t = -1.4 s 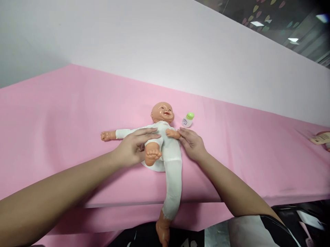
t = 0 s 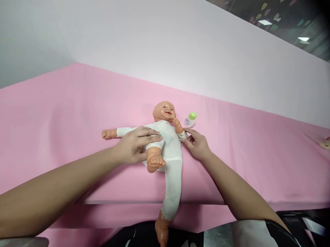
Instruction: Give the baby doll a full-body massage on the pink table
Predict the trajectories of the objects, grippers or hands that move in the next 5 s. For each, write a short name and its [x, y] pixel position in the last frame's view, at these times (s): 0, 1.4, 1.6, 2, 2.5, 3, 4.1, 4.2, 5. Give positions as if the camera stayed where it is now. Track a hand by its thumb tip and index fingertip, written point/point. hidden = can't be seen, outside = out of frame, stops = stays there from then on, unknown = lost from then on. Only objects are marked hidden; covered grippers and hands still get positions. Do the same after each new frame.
left hand: [156, 155]/[164, 140] [156, 167]/[166, 153] [158, 175]/[170, 168] [153, 154]/[163, 140] [152, 153]/[161, 137] [151, 160]/[169, 157] [151, 161]/[170, 158] [151, 154]/[166, 148] [150, 148]/[156, 133]
right hand: [182, 139]/[182, 129] [193, 130]/[196, 120] [197, 129]/[200, 126] [192, 132]/[198, 119] [189, 133]/[189, 121] [200, 126]/[202, 125] [197, 130]/[200, 127] [198, 128]/[203, 123] [190, 133]/[192, 119]

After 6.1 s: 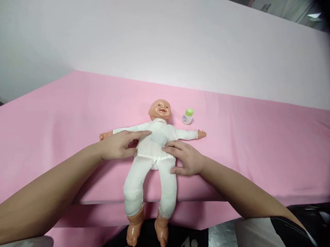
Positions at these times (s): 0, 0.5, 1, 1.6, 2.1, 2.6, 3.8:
baby doll in white outfit: [157, 145] [155, 141] [153, 141] [155, 142] [152, 141] stops
left hand: [139, 149]/[152, 133] [143, 132]/[140, 118] [136, 124]/[130, 112] [147, 142]/[153, 131] [127, 119]/[126, 110] [132, 125]/[128, 109] [127, 121]/[123, 106]
right hand: [170, 175]/[161, 150] [157, 204]/[145, 186] [151, 216]/[147, 202] [169, 145]/[159, 138] [160, 212]/[155, 183] [155, 229]/[148, 207] unknown

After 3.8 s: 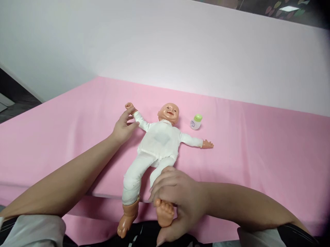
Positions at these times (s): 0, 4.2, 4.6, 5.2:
baby doll in white outfit: [160, 143] [166, 147] [159, 149] [160, 146]
left hand: [139, 122]/[136, 109] [141, 125]/[137, 116] [155, 141]/[157, 124] [158, 144]/[163, 132]

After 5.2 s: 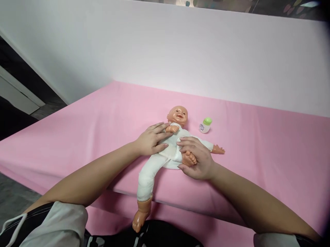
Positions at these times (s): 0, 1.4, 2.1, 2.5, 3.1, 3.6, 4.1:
left hand: [167, 145]/[173, 133] [167, 145]/[174, 134] [164, 136]/[167, 124] [146, 123]/[146, 118] [145, 125]/[144, 119] [151, 125]/[150, 116] [152, 124]/[151, 117]
right hand: [178, 166]/[180, 153] [176, 163]/[177, 149] [177, 164]/[178, 149] [177, 175]/[177, 160] [169, 187]/[168, 171] [177, 168]/[176, 155] [177, 165]/[179, 147]

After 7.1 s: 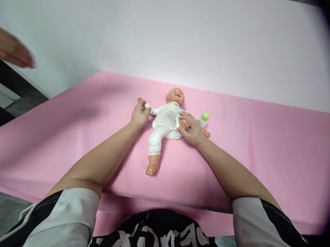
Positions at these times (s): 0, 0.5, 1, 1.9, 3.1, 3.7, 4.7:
right hand: [177, 129]/[179, 119] [173, 142]/[175, 129] [163, 184]/[164, 165] [166, 169]/[167, 149] [168, 160]/[169, 142] [172, 151]/[170, 140] [156, 188]/[163, 170]

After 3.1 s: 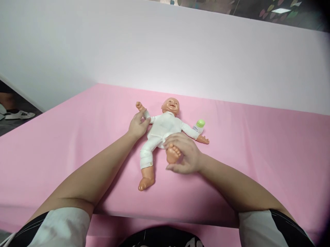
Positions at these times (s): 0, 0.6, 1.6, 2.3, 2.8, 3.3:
left hand: [150, 118]/[146, 110] [158, 127]/[158, 115] [146, 117]/[141, 108] [161, 130]/[164, 120] [145, 115]/[139, 109] [158, 126]/[158, 116]
right hand: [164, 172]/[165, 152] [167, 161]/[165, 150] [153, 204]/[160, 183] [169, 141]/[171, 131] [157, 199]/[161, 180] [167, 160]/[165, 150]

